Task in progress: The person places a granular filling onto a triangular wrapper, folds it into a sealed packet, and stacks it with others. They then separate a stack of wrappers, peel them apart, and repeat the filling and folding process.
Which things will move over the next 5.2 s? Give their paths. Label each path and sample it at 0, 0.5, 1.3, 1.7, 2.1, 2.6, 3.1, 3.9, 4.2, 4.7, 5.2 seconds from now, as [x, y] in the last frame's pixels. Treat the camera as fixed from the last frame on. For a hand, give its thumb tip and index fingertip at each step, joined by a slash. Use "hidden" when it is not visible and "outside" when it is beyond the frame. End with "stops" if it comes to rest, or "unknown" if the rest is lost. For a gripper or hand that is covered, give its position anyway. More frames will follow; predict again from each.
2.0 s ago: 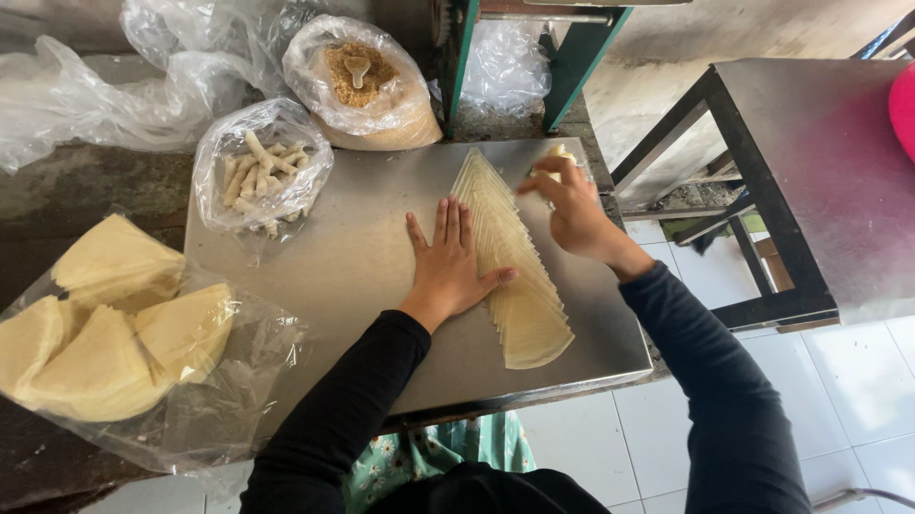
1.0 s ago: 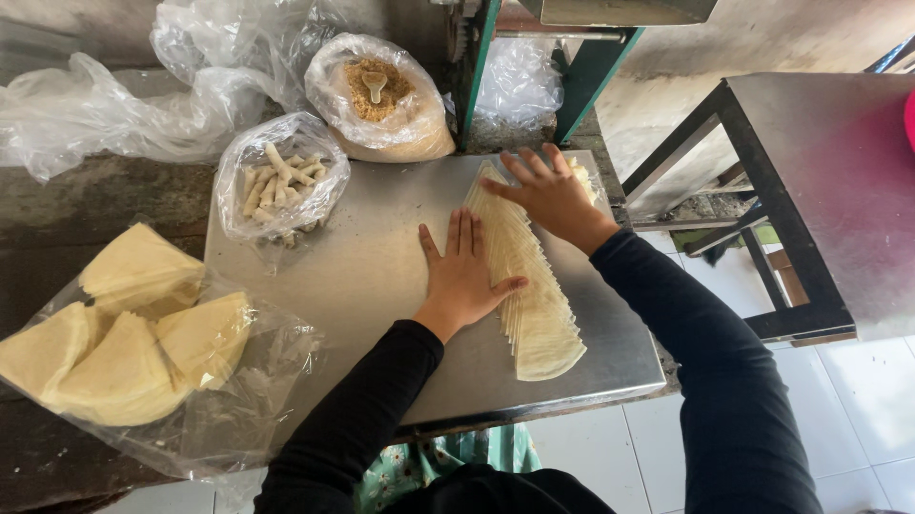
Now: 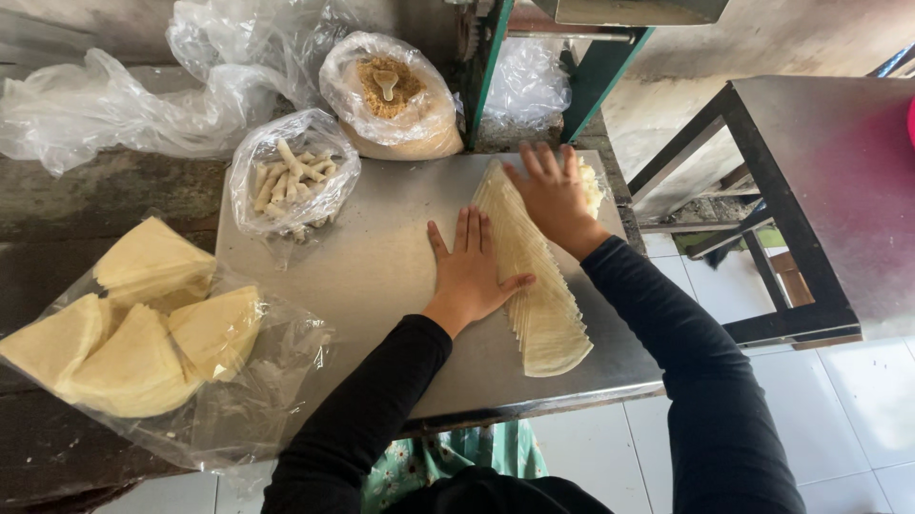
thin triangular wrapper: [553, 341] [553, 341] [553, 341] [553, 341] [553, 341] [548, 341] [553, 329] [573, 288] [577, 284] stops
left hand: [534, 281]/[480, 215] [535, 279]/[482, 215] [533, 278]/[483, 214] [529, 381]/[527, 354] [533, 394]/[531, 374] [528, 379]/[526, 374] [550, 344]/[543, 329] [550, 349]/[545, 337] stops
right hand: [532, 190]/[507, 160] [517, 185]/[490, 157] [540, 186]/[515, 158] [597, 317]/[549, 315] [589, 354]/[542, 349] [598, 345]/[583, 334] [576, 336]/[577, 324] [596, 280]/[599, 275] stops

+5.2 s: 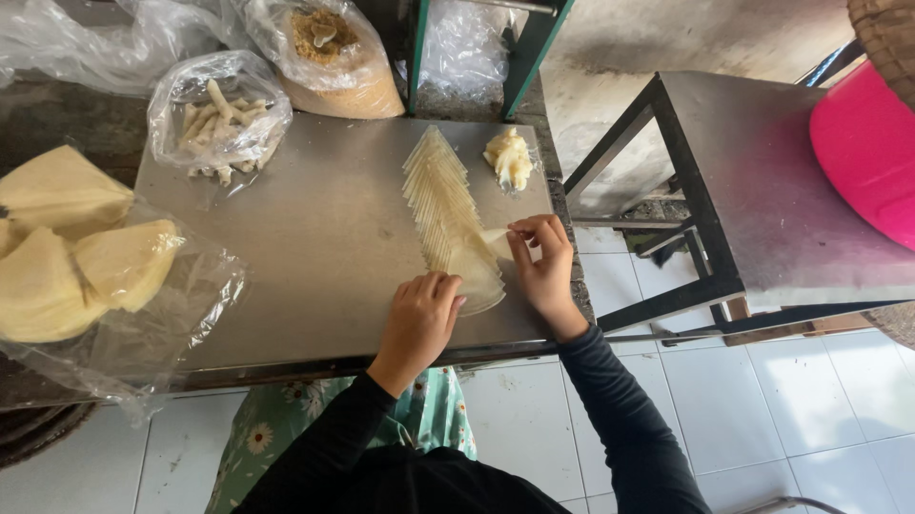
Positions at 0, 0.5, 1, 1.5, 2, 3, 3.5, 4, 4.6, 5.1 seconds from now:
thin triangular wrapper: [499, 243] [469, 188] [353, 161] [330, 182] stops
small translucent plastic spoon: [322, 40] [322, 40] [322, 40] [322, 40] outside [361, 23] [373, 31] [403, 70] [360, 196] [372, 208]
left hand: [462, 299]/[458, 286] [435, 329]/[441, 316] [276, 238]/[274, 226] [313, 190]/[287, 174] [313, 187]/[297, 182] [301, 186]/[295, 171] stops
right hand: [513, 233]/[517, 229] [464, 175]/[462, 175] [351, 167]/[352, 162] [340, 51]/[330, 35] [308, 18]/[296, 15] outside outside/[374, 1] [427, 36]/[410, 42] [366, 169]/[357, 172] [377, 211]/[358, 193]

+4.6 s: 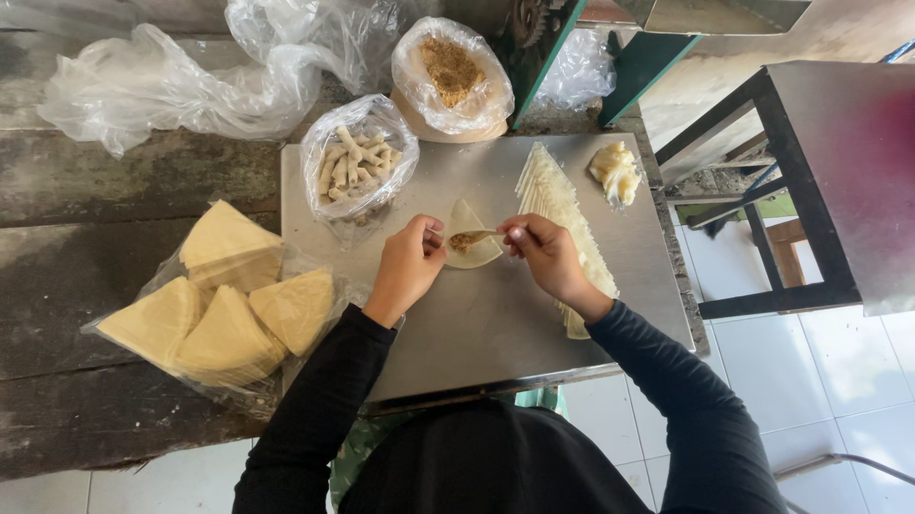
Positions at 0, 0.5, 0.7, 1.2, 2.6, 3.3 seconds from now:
small translucent plastic spoon: [478, 236] [493, 249] [506, 225] [452, 84] stops
left hand: [443, 248]/[438, 227] [446, 249]/[440, 228] [449, 245]/[440, 228] [453, 246]/[447, 229] [460, 261]/[463, 260] [464, 247]/[453, 243]
right hand: [512, 229]/[501, 230] [529, 270]/[515, 259] [537, 243]/[531, 239] [479, 127]/[494, 76] [478, 256]/[473, 246] [461, 249]/[480, 236]

